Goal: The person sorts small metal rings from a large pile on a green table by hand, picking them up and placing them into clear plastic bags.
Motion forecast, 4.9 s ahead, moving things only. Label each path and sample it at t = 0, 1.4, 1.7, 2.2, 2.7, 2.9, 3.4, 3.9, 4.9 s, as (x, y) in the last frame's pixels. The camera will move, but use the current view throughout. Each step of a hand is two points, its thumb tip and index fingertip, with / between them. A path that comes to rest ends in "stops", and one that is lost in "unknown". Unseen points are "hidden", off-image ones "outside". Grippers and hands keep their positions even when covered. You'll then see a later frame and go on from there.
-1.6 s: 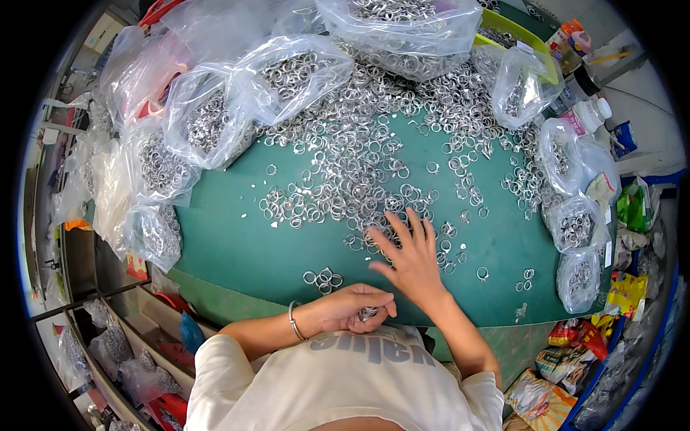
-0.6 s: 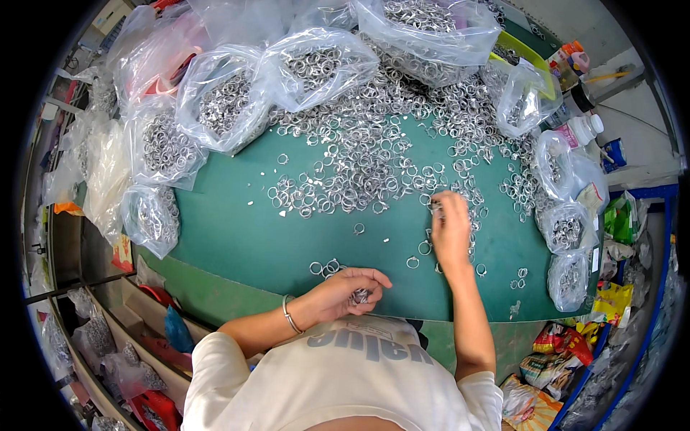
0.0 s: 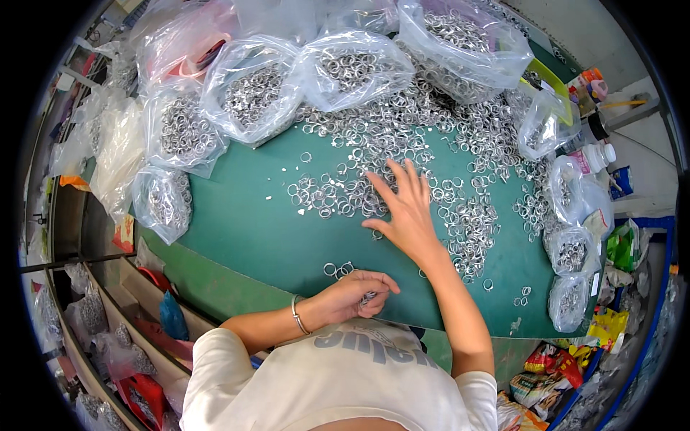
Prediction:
loose pile of silver rings: (383, 194) (449, 216) (449, 216) (423, 209) (429, 204) (430, 205) (432, 209) (435, 210) (439, 211)
right hand: (376, 218)/(378, 182) (333, 249)/(319, 208) (355, 209)/(352, 194) (424, 169)/(436, 149) (389, 193)/(381, 177) (395, 230)/(386, 217) (380, 184)/(384, 165) (406, 248)/(401, 228) (362, 241)/(362, 209)

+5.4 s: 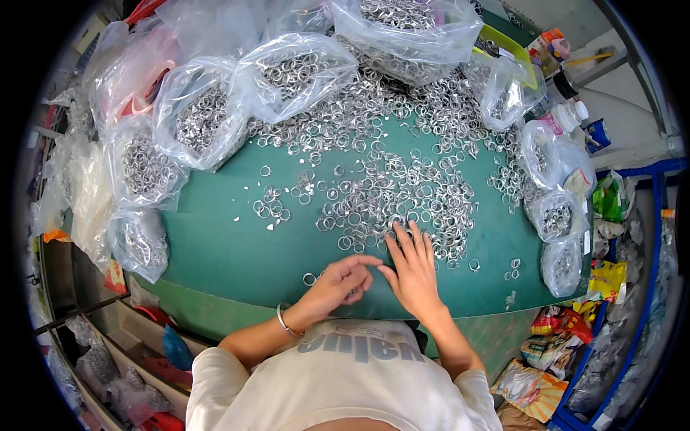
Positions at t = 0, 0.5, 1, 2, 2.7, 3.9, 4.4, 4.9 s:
handful of silver metal rings: (351, 291) hidden hidden hidden hidden (329, 227) (322, 233) (321, 227)
loose pile of silver rings: (401, 203) (406, 203) (413, 206) (407, 209) (388, 203) (386, 209) stops
left hand: (366, 271)/(379, 265) (345, 234)/(362, 213) (371, 206)/(386, 173) (344, 236)/(369, 207) (373, 232)/(380, 215) (329, 202)/(344, 198) (324, 210)/(338, 203) (314, 197)/(332, 195)
right hand: (384, 265)/(390, 242) (434, 247)/(453, 226) (425, 234)/(443, 209) (446, 251)/(448, 239) (416, 205)/(421, 184) (339, 194)/(332, 188) (332, 160)/(323, 152) (350, 190)/(338, 182)

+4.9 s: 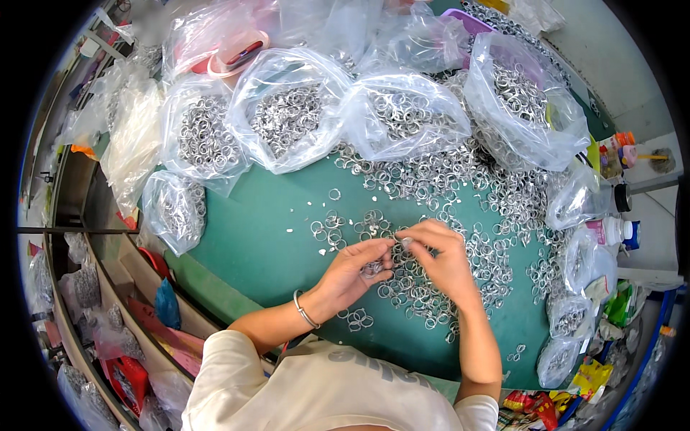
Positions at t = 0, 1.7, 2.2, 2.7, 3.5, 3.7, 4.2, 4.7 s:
handful of silver metal rings: (372, 268) (354, 272) (361, 270) (366, 250) (373, 220) hidden hidden hidden
small bunch of silver rings: hidden hidden hidden hidden (463, 234) (453, 230) (444, 227) (434, 224)
loose pile of silver rings: (431, 275) (427, 270) (417, 278) stops
left hand: (376, 239)/(392, 241) (367, 249)/(380, 253) (376, 247)/(387, 243) (396, 209)/(402, 192) (393, 223)/(395, 207) (387, 218)/(390, 206) (381, 196)/(380, 185) (373, 209)/(380, 195)
right hand: (412, 245)/(404, 234) (390, 285)/(392, 255) (420, 208)/(424, 202) (410, 219)/(413, 201) (458, 214)/(449, 212) (434, 217)/(430, 220) (402, 196)/(407, 191) (414, 224)/(418, 210)

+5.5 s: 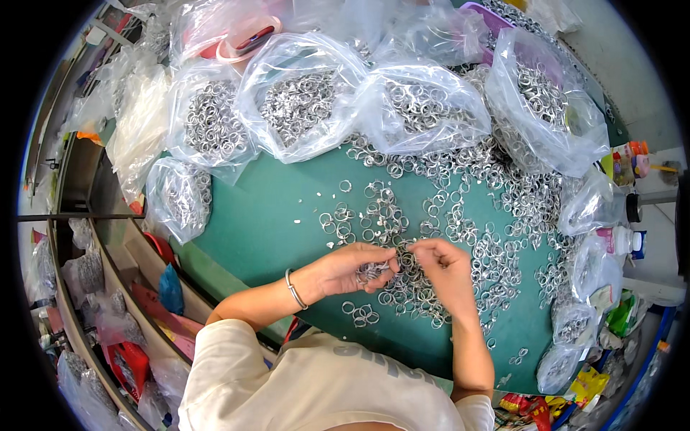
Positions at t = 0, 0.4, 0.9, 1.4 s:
handful of silver metal rings: (371, 272) (357, 266) (358, 270) hidden
small bunch of silver rings: (440, 262) (446, 273) (450, 262) (462, 265)
left hand: (386, 244)/(397, 269) (366, 239)/(385, 249) (373, 244)/(375, 269) (417, 238)/(421, 232)
right hand: (413, 250)/(409, 245) (463, 238)/(443, 241) (438, 255)/(438, 244) (439, 255)/(440, 252)

